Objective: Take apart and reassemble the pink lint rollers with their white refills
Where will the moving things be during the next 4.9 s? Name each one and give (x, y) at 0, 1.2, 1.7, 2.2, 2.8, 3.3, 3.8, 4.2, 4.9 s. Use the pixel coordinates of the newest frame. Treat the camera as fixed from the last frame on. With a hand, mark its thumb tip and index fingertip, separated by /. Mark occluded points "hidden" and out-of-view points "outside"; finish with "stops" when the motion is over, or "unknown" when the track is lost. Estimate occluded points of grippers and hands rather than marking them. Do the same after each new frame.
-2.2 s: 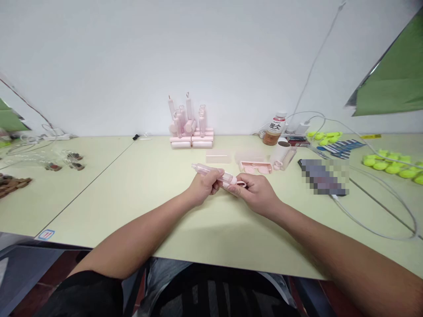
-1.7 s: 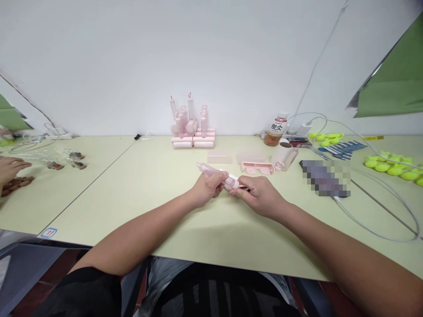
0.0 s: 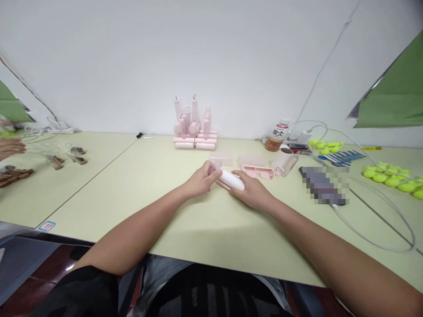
pink lint roller head with white roll: (231, 181) (243, 169) (243, 170) (242, 171) (241, 160) (256, 159) (233, 172) (228, 178) (230, 173)
translucent pink roller handle: (214, 168) (224, 181) (225, 180) (225, 182) (229, 180) (247, 190) (247, 204) (247, 207) (248, 197)
clear pink roller cover: (221, 160) (221, 160) (221, 160) (221, 160) (221, 160) (221, 160) (218, 159) (224, 163) (230, 168)
left hand: (222, 170)/(213, 174) (229, 184)/(216, 190) (230, 181)/(226, 187) (230, 183)/(227, 191) (231, 176)/(231, 182) (224, 167)/(222, 170) (214, 164)/(213, 157) (216, 169)/(219, 166) (229, 188)/(228, 166)
right hand: (231, 189)/(229, 174) (246, 171)/(241, 165) (246, 173)/(242, 164) (241, 179)/(239, 161) (259, 172)/(236, 164) (248, 168)/(242, 172) (231, 180)/(231, 190) (227, 186)/(229, 196) (236, 172)/(229, 187)

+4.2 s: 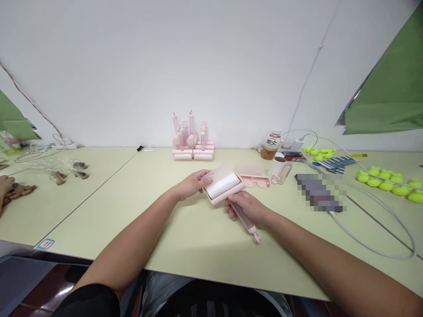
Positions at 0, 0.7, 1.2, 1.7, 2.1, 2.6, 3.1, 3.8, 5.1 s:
pink lint roller head with white roll: (225, 188) (227, 183) (221, 179) (217, 146) (209, 142) stops
translucent pink roller handle: (243, 217) (244, 207) (241, 168) (227, 129) (212, 126) stops
clear pink roller cover: (219, 174) (224, 179) (218, 176) (216, 150) (208, 145) stops
white refill roll: (277, 167) (277, 167) (277, 167) (277, 167) (277, 167) (277, 167) (277, 167) (273, 169) (217, 182)
left hand: (213, 179)/(217, 177) (226, 198)/(225, 176) (224, 180)/(220, 182) (221, 180)/(223, 186) (228, 191)/(229, 194) (228, 194)/(229, 193) (227, 195)/(228, 195) (226, 197)/(228, 196) (223, 191)/(219, 185)
right hand: (225, 196)/(228, 206) (233, 182)/(227, 197) (224, 181)/(226, 170) (221, 139)/(223, 137) (210, 136)/(213, 134) (212, 132)/(219, 129) (265, 156)/(268, 153) (276, 166)/(270, 161) (244, 190)/(245, 187)

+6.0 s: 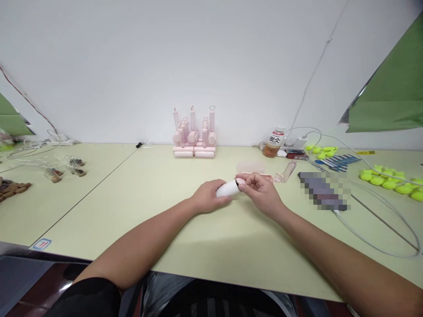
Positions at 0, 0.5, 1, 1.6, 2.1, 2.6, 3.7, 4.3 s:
white refill roll: (227, 188) (228, 188) (223, 183) (217, 181) (219, 186) (222, 181) (223, 176) (224, 178)
round pink end cap: (241, 182) (237, 184) (231, 178) (220, 169) (208, 175) stops
round pink end cap: hidden hidden hidden hidden (253, 190) (243, 182) (239, 176) (242, 177)
left hand: (230, 200)/(228, 190) (232, 198)/(229, 190) (228, 192)/(224, 181) (223, 183)/(215, 166) (216, 173)/(206, 175) (216, 170)/(207, 177) (212, 169)/(216, 173) (213, 169)/(216, 174)
right hand: (239, 184)/(247, 187) (236, 189)/(241, 188) (250, 181)/(248, 173) (256, 187)/(255, 183) (256, 196)/(256, 197) (242, 189)/(247, 191) (241, 183)/(238, 176) (242, 183)/(242, 180)

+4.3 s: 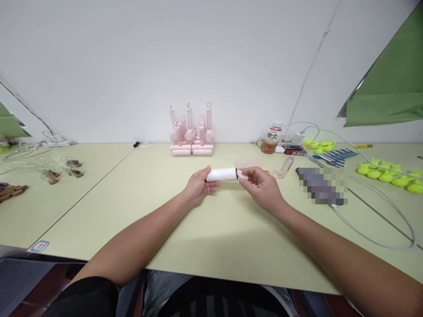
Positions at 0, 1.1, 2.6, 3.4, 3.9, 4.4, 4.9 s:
white refill roll: (221, 175) (223, 176) (212, 176) (217, 181) (208, 177) (211, 180) (217, 185)
pink roller frame: (256, 171) (256, 171) (256, 171) (255, 172) (239, 184) (229, 201) (229, 203)
round pink end cap: (206, 175) (207, 177) (208, 165) (217, 168) (207, 166) (212, 168) (220, 174)
round pink end cap: (240, 174) (240, 175) (216, 190) (215, 196) (213, 194) (211, 193) (214, 199)
left hand: (211, 167)/(213, 172) (213, 167)/(215, 173) (215, 168)/(208, 164) (225, 178)/(217, 166) (213, 170)/(208, 165) (214, 172)/(212, 167) (223, 178)/(221, 172)
right hand: (240, 179)/(240, 176) (238, 179)/(241, 176) (225, 210)/(212, 193) (267, 181)/(263, 175) (257, 183)/(254, 184) (240, 194)/(239, 191) (235, 185)/(236, 183)

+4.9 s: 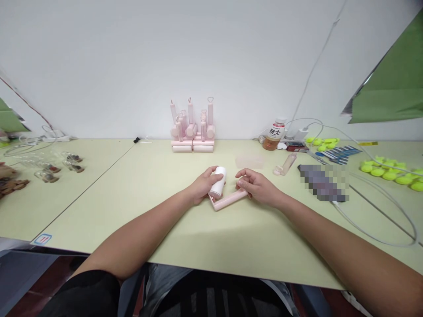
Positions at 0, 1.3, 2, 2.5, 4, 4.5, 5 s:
white refill roll: (217, 181) (220, 190) (223, 193) (227, 190) (225, 189) (220, 181) (210, 176)
pink roller frame: (230, 199) (227, 206) (230, 202) (230, 199) (230, 196) (225, 186) (212, 182)
round pink end cap: (221, 170) (231, 179) (235, 190) (238, 186) (233, 185) hidden hidden
round pink end cap: (214, 195) (208, 204) hidden hidden hidden hidden hidden
translucent pink roller handle: (288, 163) (288, 163) (288, 163) (288, 163) (288, 163) (288, 163) (277, 165)
left hand: (223, 175)/(222, 169) (226, 197)/(234, 180) (229, 204)/(242, 189) (239, 201)/(243, 178) (233, 196)/(234, 181) (228, 188)/(225, 171) (219, 181)/(213, 159)
right hand: (236, 181)/(236, 179) (237, 175)/(238, 183) (235, 191)/(235, 185) (236, 186)/(239, 179) (227, 192)/(230, 192) (257, 163)/(259, 161) unknown

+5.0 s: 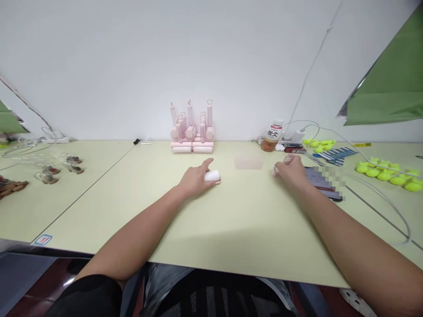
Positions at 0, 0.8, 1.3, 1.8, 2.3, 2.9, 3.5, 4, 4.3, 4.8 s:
pink roller frame: (211, 182) (210, 178) (202, 179) (202, 179) (202, 179) (202, 179) (202, 179) (202, 179) (203, 182) (206, 185)
translucent pink roller handle: (275, 166) (264, 169) (247, 173) (235, 180) (246, 177) (246, 173) (248, 180) (248, 182) (249, 179) (237, 179)
left hand: (218, 182)/(212, 160) (212, 175)/(212, 168) (224, 188)/(227, 176) (223, 189)/(223, 171) (223, 191)/(221, 190) (228, 177)/(224, 173) (230, 184)/(221, 194) (225, 187)/(220, 193) (226, 183)/(220, 181) (211, 184)/(202, 178)

